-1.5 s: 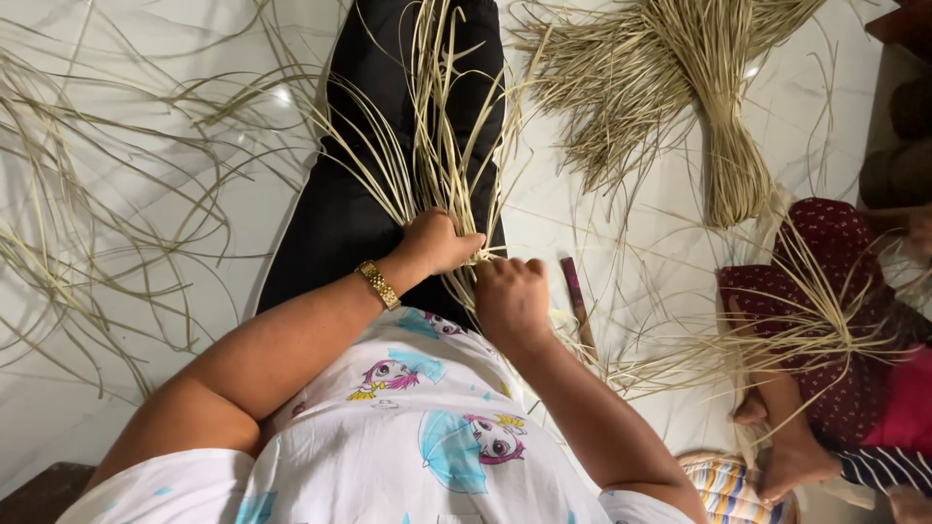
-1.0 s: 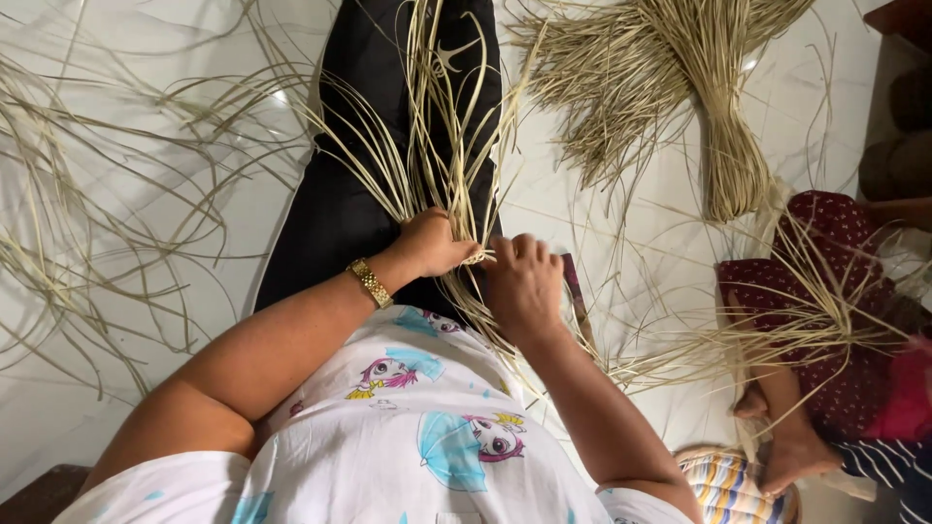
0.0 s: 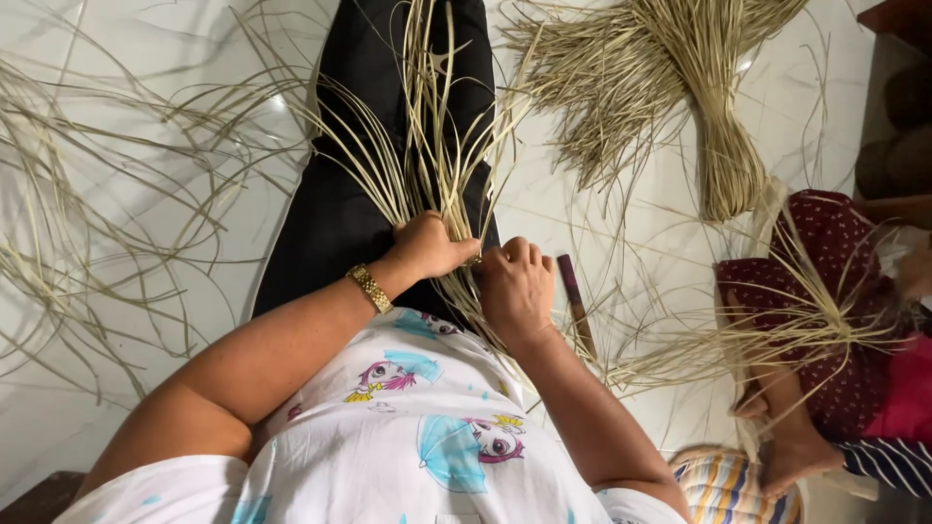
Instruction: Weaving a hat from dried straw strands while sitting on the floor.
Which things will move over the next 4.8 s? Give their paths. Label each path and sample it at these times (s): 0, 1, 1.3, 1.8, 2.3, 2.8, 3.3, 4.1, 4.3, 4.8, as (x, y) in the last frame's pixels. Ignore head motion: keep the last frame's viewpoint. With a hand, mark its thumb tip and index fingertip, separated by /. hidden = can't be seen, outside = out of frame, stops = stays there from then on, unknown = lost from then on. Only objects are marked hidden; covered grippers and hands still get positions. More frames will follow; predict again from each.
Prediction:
partly woven straw bundle: (460, 234) (462, 223) (474, 196) (478, 224) (448, 224) (443, 209) (460, 205) (457, 213) stops
left hand: (491, 244)/(449, 230) (490, 246)/(462, 222) (482, 182)/(475, 192) (436, 179)/(515, 134) outside (426, 198)/(409, 214) (455, 207)/(439, 224) (466, 198)/(439, 206) (473, 202)/(444, 223) (478, 217)/(434, 223)
right hand: (475, 269)/(490, 267) (514, 236)/(517, 237) (475, 217)/(466, 247) (464, 258)/(469, 302) (460, 246)/(440, 264) (447, 223)/(426, 244) (447, 216)/(435, 232) (466, 308)/(484, 295) (524, 416)/(532, 402) (521, 222)/(523, 218)

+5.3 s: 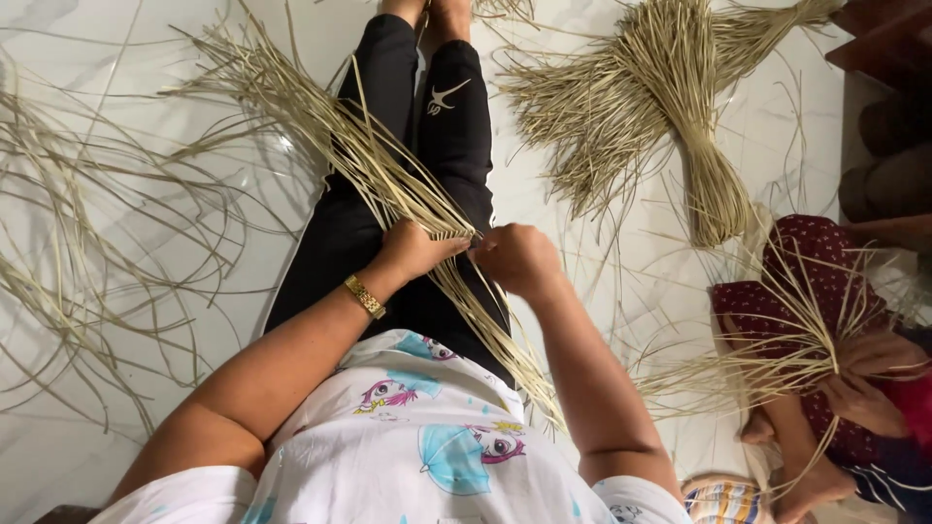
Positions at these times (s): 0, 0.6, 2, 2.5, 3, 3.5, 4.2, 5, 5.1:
partly woven straw bundle: (451, 233) (452, 233) (453, 238) (456, 246) stops
left hand: (466, 244)/(432, 229) (473, 235)/(427, 255) (479, 257)/(474, 243) (481, 267)/(456, 249) (484, 267)/(457, 250) (428, 286)/(419, 280) (467, 260)/(458, 242) (462, 255)/(453, 253) (461, 257)/(452, 255)
right hand: (475, 250)/(481, 252) (483, 227)/(476, 224) (468, 240)/(466, 230) (476, 251)/(473, 253) (472, 264)/(472, 259) (477, 260)/(480, 251) (476, 263)/(478, 255) (467, 260)/(470, 253) (463, 263)/(467, 254)

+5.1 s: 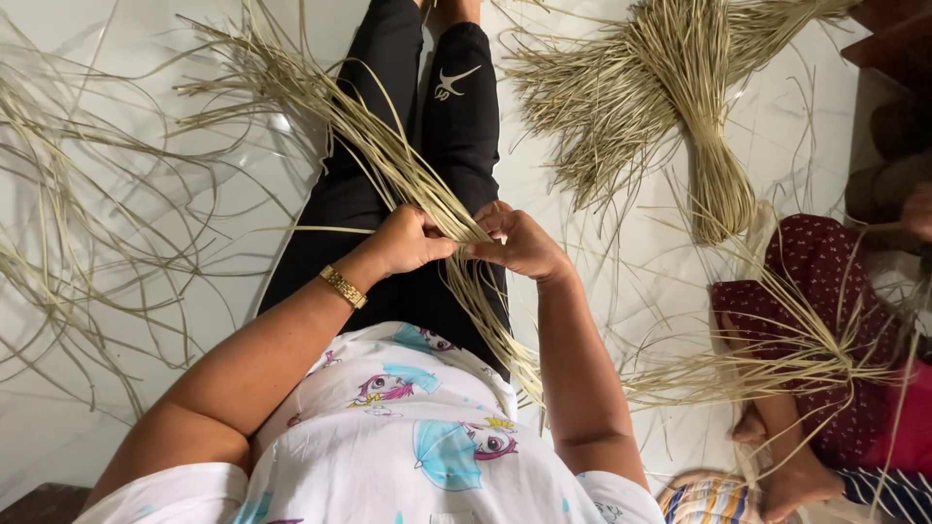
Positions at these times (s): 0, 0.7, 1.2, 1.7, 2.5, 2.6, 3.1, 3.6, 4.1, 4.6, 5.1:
partly woven straw bundle: (463, 242) (463, 239) (467, 242) (465, 238) (461, 237) (461, 236) (458, 228) (452, 224) (460, 231) (454, 229) (452, 229)
left hand: (464, 246)/(455, 244) (458, 248)/(448, 249) (456, 247)/(449, 246) (455, 250)/(449, 246) (454, 247)/(451, 245) (454, 248)/(455, 242) (455, 240)/(448, 239) (457, 238)/(451, 235) (452, 236)/(442, 239) (444, 228)/(434, 231) (445, 231)/(435, 232)
right hand: (466, 252)/(470, 244) (462, 253)/(465, 246) (481, 251)/(484, 246) (464, 252)/(465, 241) (462, 250)/(465, 245) (463, 249)/(467, 245) (453, 231)/(461, 219) (451, 226)/(450, 220) (443, 270)/(440, 264) (432, 284)/(416, 278) (432, 273)/(414, 267)

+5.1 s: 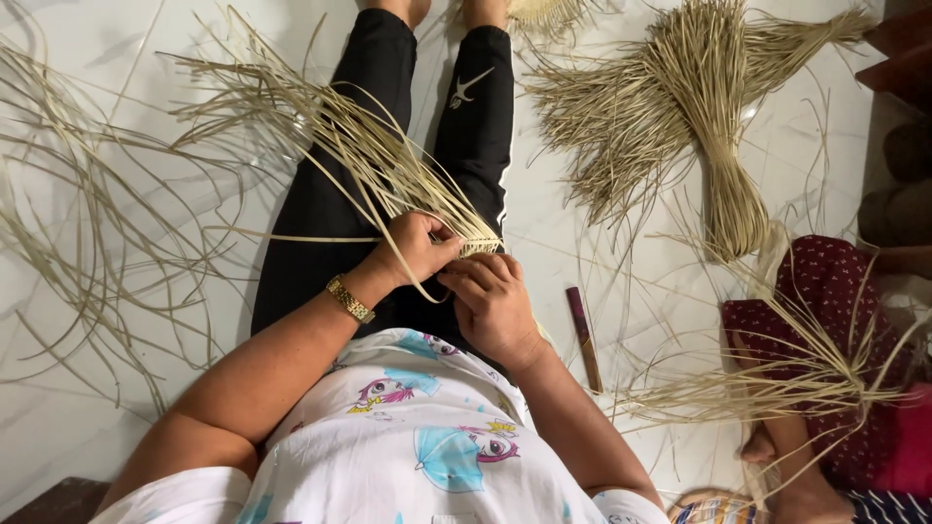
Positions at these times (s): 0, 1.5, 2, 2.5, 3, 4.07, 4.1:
partly woven straw bundle: (473, 242) (475, 231) (434, 234) (448, 245) stops
left hand: (464, 243)/(455, 243) (459, 234)/(454, 236) (418, 233)/(410, 233) (434, 237)/(417, 251) (416, 241)/(406, 238) (429, 237)/(428, 237) (429, 237)/(428, 239)
right hand: (455, 285)/(438, 278) (482, 335)/(556, 229) (451, 331)/(472, 330) (524, 397)/(531, 389) (508, 288)/(517, 251) (462, 262)/(450, 253) (459, 264)/(445, 255)

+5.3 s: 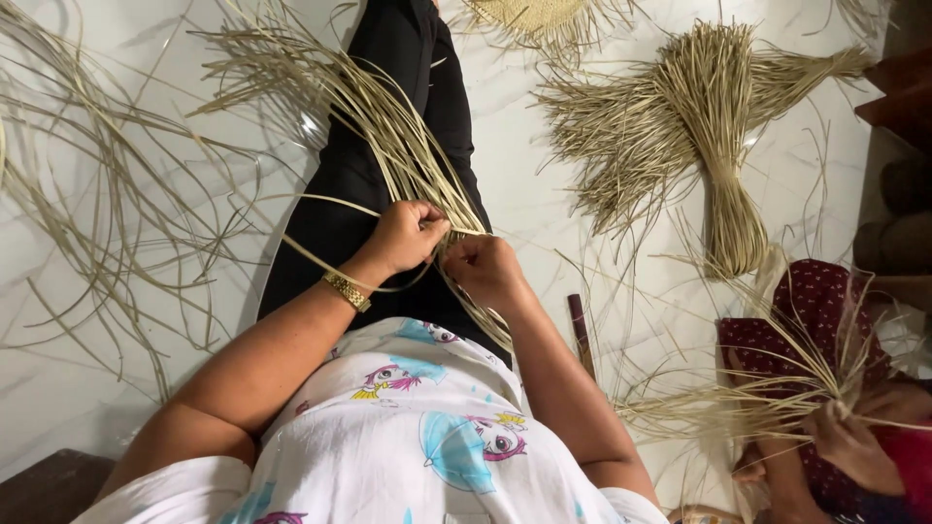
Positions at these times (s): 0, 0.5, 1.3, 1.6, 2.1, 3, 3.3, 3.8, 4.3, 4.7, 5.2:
left hand: (445, 222)/(447, 223) (450, 226)/(448, 230) (450, 228)/(449, 225) (454, 232)/(448, 236) (455, 235)/(448, 238) (458, 232)/(449, 235) (462, 235)/(450, 222) (459, 229)/(464, 228) stops
right hand: (448, 257)/(446, 257) (453, 222)/(453, 194) (458, 225)/(459, 215) (447, 269)/(450, 266) (458, 261)/(461, 257) (459, 224)/(453, 220) (470, 228)/(463, 224) (472, 262)/(467, 249) (459, 274)/(458, 269) (471, 261)/(472, 260) (470, 263)/(475, 263)

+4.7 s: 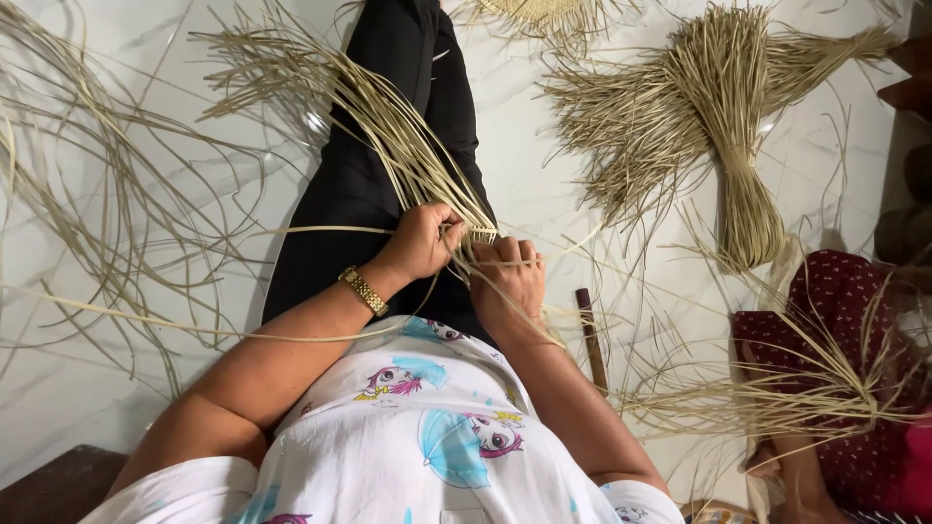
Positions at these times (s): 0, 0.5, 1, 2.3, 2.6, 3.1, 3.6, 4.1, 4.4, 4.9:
right hand: (475, 257)/(476, 257) (474, 259)/(479, 260) (464, 239)/(464, 246) (468, 221)/(461, 216) (468, 253)/(468, 240) (466, 269)/(459, 260) (478, 256)/(479, 259) (481, 233)/(470, 239) (478, 213)/(471, 205) (491, 242)/(478, 235)

